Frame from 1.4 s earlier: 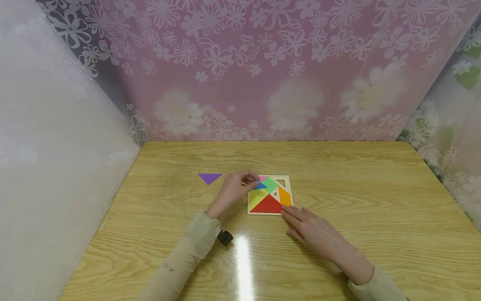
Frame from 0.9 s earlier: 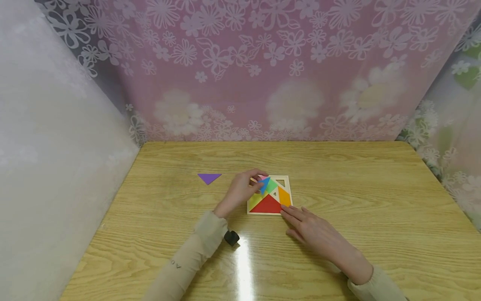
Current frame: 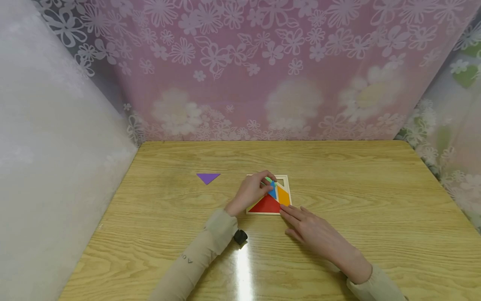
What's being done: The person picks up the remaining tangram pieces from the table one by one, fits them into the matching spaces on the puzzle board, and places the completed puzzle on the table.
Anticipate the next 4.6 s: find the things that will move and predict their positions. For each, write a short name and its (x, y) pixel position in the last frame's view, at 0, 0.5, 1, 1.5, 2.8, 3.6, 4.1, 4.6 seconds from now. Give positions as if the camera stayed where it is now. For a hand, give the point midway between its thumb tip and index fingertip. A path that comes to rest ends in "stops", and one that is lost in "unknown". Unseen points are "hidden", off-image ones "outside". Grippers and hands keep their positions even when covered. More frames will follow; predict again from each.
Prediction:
purple triangle tangram piece: (208, 178) (208, 178) (208, 178) (208, 178) (210, 177) (209, 179) (212, 175) (220, 174)
left hand: (279, 185) (282, 187) (284, 190) (279, 182) (215, 177) (213, 180) (215, 170) (221, 169)

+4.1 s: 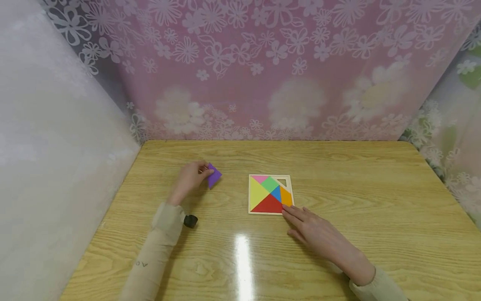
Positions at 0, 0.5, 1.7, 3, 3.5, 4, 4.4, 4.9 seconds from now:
purple triangle tangram piece: (214, 175) (222, 174) (270, 171) (285, 181) stops
left hand: (218, 170) (223, 169) (268, 167) (284, 179) (284, 179) (288, 190) (287, 189) (268, 198)

